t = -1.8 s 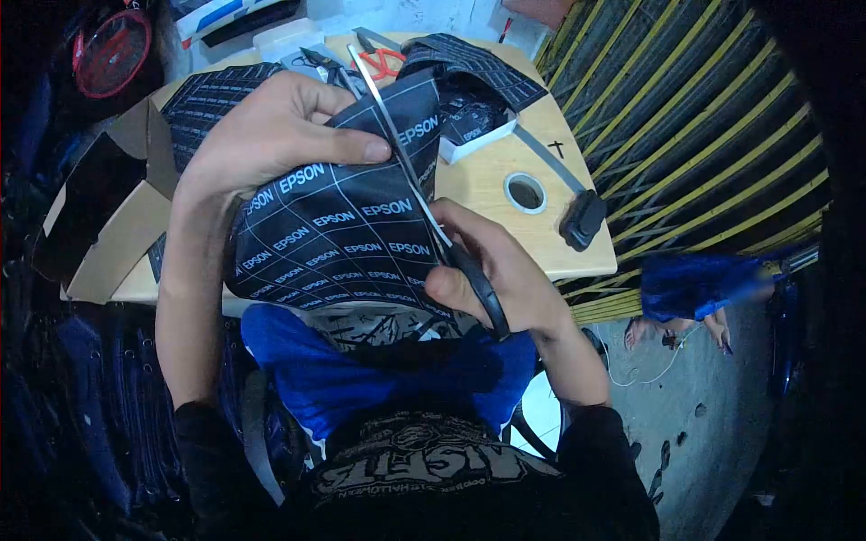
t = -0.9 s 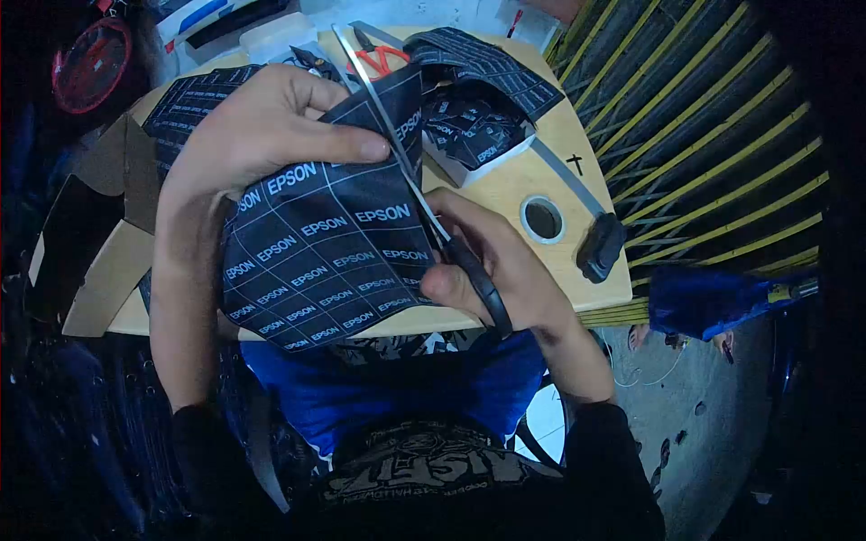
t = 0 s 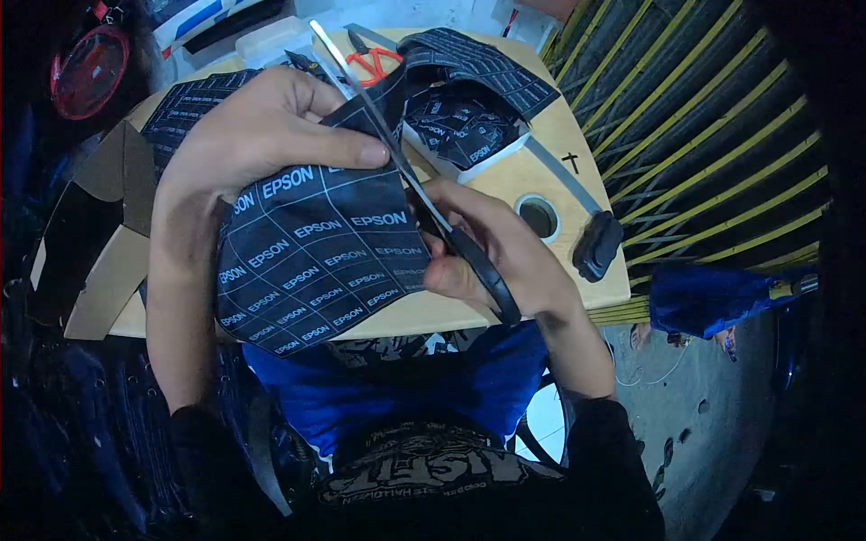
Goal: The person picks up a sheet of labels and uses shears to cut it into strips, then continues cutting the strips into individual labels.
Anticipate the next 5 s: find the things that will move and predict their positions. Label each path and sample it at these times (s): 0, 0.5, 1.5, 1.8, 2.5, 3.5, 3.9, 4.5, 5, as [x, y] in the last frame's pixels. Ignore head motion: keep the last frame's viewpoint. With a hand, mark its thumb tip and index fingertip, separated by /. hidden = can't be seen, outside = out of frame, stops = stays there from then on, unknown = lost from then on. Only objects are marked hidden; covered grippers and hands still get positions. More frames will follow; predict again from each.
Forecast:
large black-handled shears: [426, 206] [434, 208] [439, 197] [440, 194] [443, 200] [449, 164] [400, 148] [511, 151] [496, 201]
black EPSON label sheet: [322, 234] [323, 242] [323, 245] [325, 242] [323, 246] [311, 247] [327, 217] [404, 225] [393, 257]
left hand: [370, 163]/[371, 141] [381, 170]/[376, 152] [394, 176]/[395, 144] [390, 171]/[394, 144] [386, 177]/[386, 150] [368, 163]/[355, 150] [333, 84]/[329, 74] [473, 349]/[462, 330] [440, 308]/[442, 299]
right hand: [409, 286]/[409, 228] [413, 288]/[414, 233] [421, 278]/[424, 224] [424, 273]/[416, 210] [427, 269]/[422, 221] [425, 223]/[421, 184] [374, 197]/[380, 149] [478, 179]/[487, 150] [477, 244]/[490, 206]

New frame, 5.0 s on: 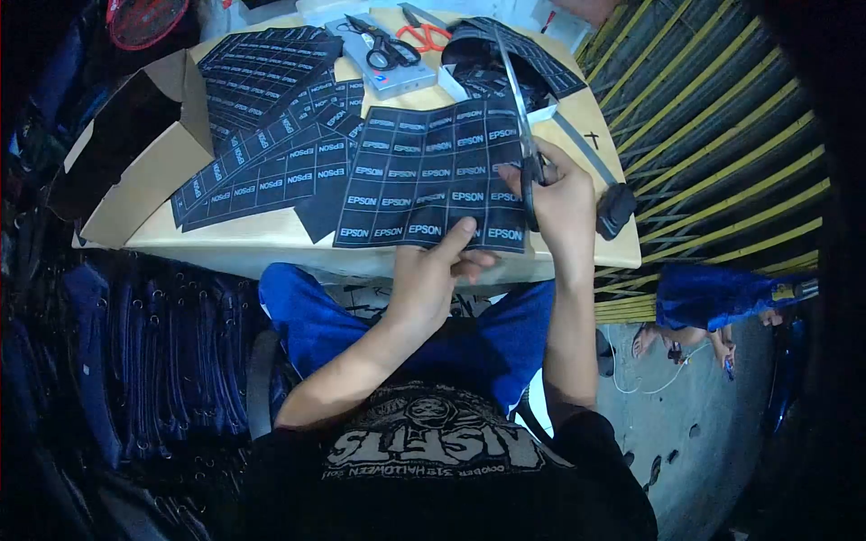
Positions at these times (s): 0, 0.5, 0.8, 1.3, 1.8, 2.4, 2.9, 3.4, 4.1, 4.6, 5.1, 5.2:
large black-handled shears: [526, 142] [524, 165] [549, 169] [524, 360] [504, 355] [498, 325] [500, 323] [499, 322] stops
black EPSON label sheet: [433, 176] [442, 186] [442, 185] [447, 193] [448, 201] [458, 207] [456, 211] [456, 213] [453, 214] [457, 219] stops
left hand: [470, 222]/[471, 220] [482, 245]/[481, 245] [479, 242]/[481, 246] [484, 248]/[485, 251] [481, 260]/[482, 269] [492, 263]/[491, 270] [490, 267]/[490, 274] [489, 270]/[490, 279] [489, 276]/[487, 284] [491, 280]/[491, 292] [490, 282]/[488, 299] [488, 283]/[486, 298]
right hand: [507, 175]/[521, 148] [514, 201]/[534, 168] [519, 206]/[546, 182] [508, 392]/[507, 365] [492, 391]/[487, 365] [473, 354]/[486, 332] [475, 359]/[486, 330] [473, 360]/[486, 327] [471, 358]/[484, 327] [473, 354]/[483, 322] stops

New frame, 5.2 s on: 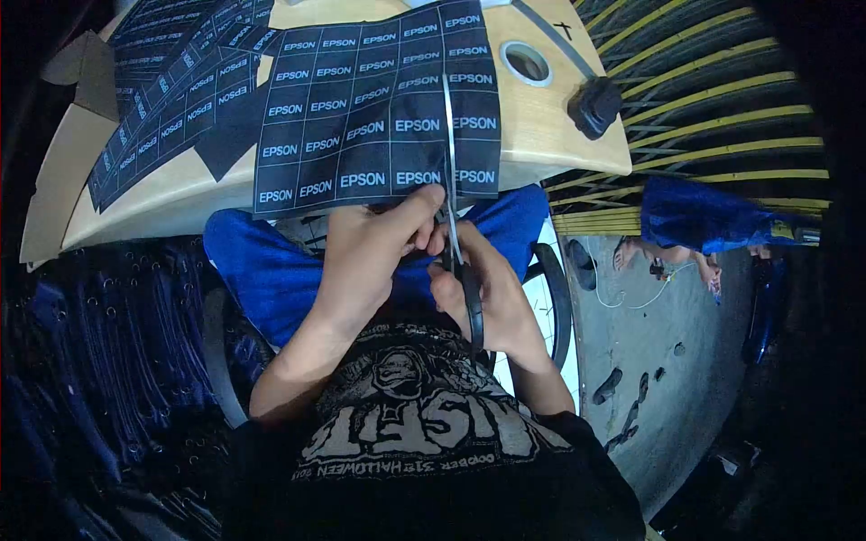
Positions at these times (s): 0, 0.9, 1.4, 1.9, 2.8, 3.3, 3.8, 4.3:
large black-handled shears: [455, 237] [447, 225] [448, 221] [450, 221] [450, 218] [444, 219] [443, 216] [442, 238]
black EPSON label sheet: [379, 115] [366, 119] [370, 123] [369, 126] [359, 135] [354, 137] [348, 142] [330, 145]
left hand: [435, 193]/[434, 214] [428, 199]/[427, 209] [432, 211]/[434, 206] [431, 208]/[435, 204] [429, 214]/[433, 218] [423, 218]/[426, 222] [423, 223]/[428, 218] [395, 219]/[404, 226]
right hand: [422, 284]/[434, 247] [412, 271]/[425, 240] [415, 262]/[424, 234] [414, 257]/[424, 227] [421, 260]/[423, 228] [418, 261]/[419, 231] [412, 255]/[416, 225] [433, 284]/[426, 255]

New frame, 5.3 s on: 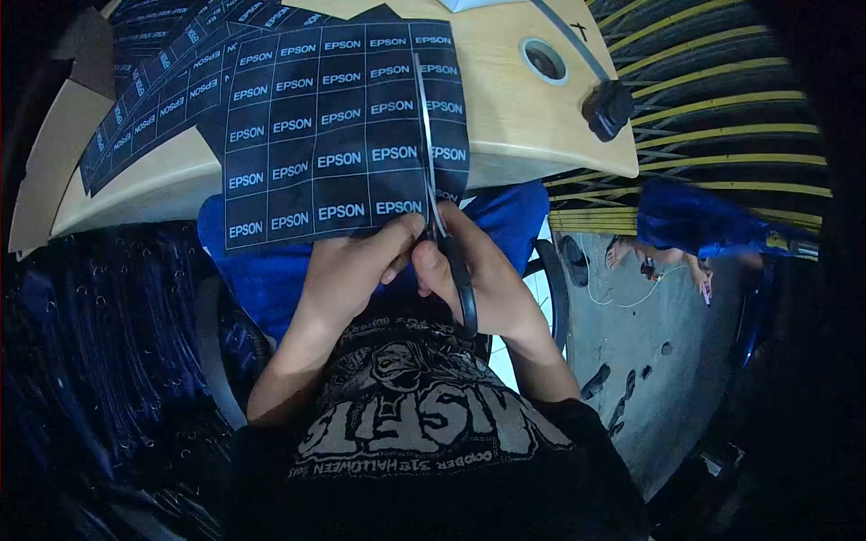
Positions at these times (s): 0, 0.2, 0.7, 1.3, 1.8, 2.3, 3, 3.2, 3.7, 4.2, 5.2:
large black-handled shears: [434, 216] [431, 210] [428, 210] [429, 207] [415, 221] [414, 221] [413, 219] [413, 219] [412, 217] [411, 209] [413, 193]
black EPSON label sheet: [344, 133] [340, 132] [334, 135] [325, 148] [326, 136] [332, 135] [325, 148] [322, 151] [317, 155] stops
left hand: [410, 215]/[415, 224] [407, 218]/[414, 227] [406, 219]/[413, 219] [401, 246]/[402, 234] [377, 208]/[365, 183] [385, 201]/[373, 177] [385, 207]/[378, 193] [385, 207]/[379, 194] [383, 210]/[377, 199] [384, 209]/[380, 201] [387, 213]/[389, 206]
right hand: [418, 254]/[408, 229] [407, 254]/[405, 232] [401, 250]/[405, 225] [403, 253]/[404, 222] [376, 264]/[393, 219] [380, 270]/[397, 230] [379, 272]/[397, 233] [380, 273]/[396, 232] [375, 264]/[389, 233] [373, 251]/[385, 222] [380, 229]/[388, 210]

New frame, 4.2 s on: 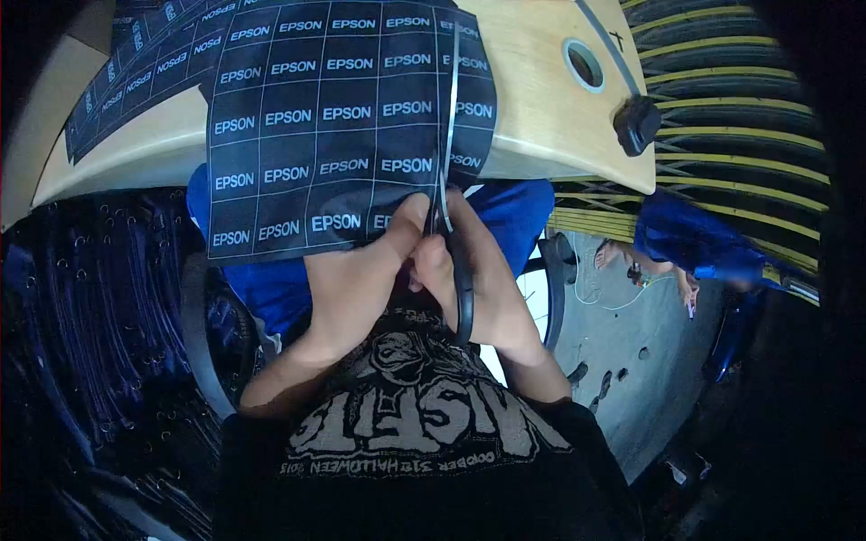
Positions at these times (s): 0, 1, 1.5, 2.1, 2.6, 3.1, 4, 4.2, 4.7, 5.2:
large black-handled shears: [445, 206] [449, 189] [445, 185] [441, 173] [442, 170] [441, 165] [446, 158] [446, 158] [451, 153] [453, 145]
black EPSON label sheet: [345, 133] [342, 138] [334, 143] [331, 143] [332, 147] [329, 148] [335, 148] [333, 152] [338, 151] [341, 151]
left hand: [415, 202]/[412, 192] [421, 208]/[422, 201] [421, 221]/[422, 206] [410, 226]/[411, 210] [413, 226]/[414, 212] [415, 230]/[417, 212] [423, 241]/[423, 211] [429, 243]/[431, 216] [425, 247]/[428, 214] [426, 251]/[423, 216]
right hand: [406, 252]/[409, 215] [414, 227]/[413, 202] [414, 217]/[409, 197] [408, 204]/[405, 189] [408, 202]/[411, 183] [410, 201]/[408, 180] [419, 200]/[417, 174] [420, 198]/[418, 171] [424, 185]/[416, 163] [415, 170]/[418, 154]

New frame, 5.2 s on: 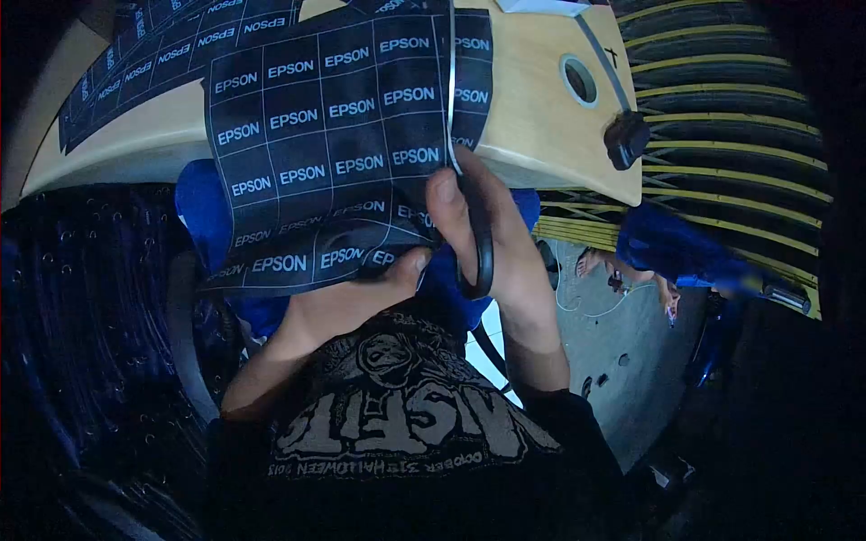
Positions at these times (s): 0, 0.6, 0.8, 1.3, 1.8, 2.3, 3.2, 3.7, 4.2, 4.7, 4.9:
large black-handled shears: [453, 156] [450, 148] [453, 150] [457, 150] [499, 121] [525, 141] [525, 179] [528, 171] [540, 166] [540, 153] [540, 152]
black EPSON label sheet: [341, 156] [339, 154] [339, 162] [342, 166] [384, 107] [410, 111] [381, 179] [383, 180] [377, 186] [375, 187] [374, 194]
left hand: [421, 257]/[419, 223] [421, 259]/[420, 226] [424, 269]/[417, 232] [425, 290]/[427, 241] [379, 385]/[400, 341] [488, 51]/[461, 5] [479, 45]/[471, 25] [486, 47]/[470, 20] [466, 44]/[464, 15] [482, 41]/[464, 16] [489, 47]/[474, 23]
right hand: [418, 180]/[416, 162] [422, 171]/[420, 160] [424, 172]/[419, 160] [421, 175]/[422, 160] [454, 171]/[452, 120] [481, 226]/[478, 146] [490, 308]/[472, 187] [485, 307]/[471, 186] [498, 311]/[476, 169] [489, 297]/[476, 154] [494, 295]/[471, 153]

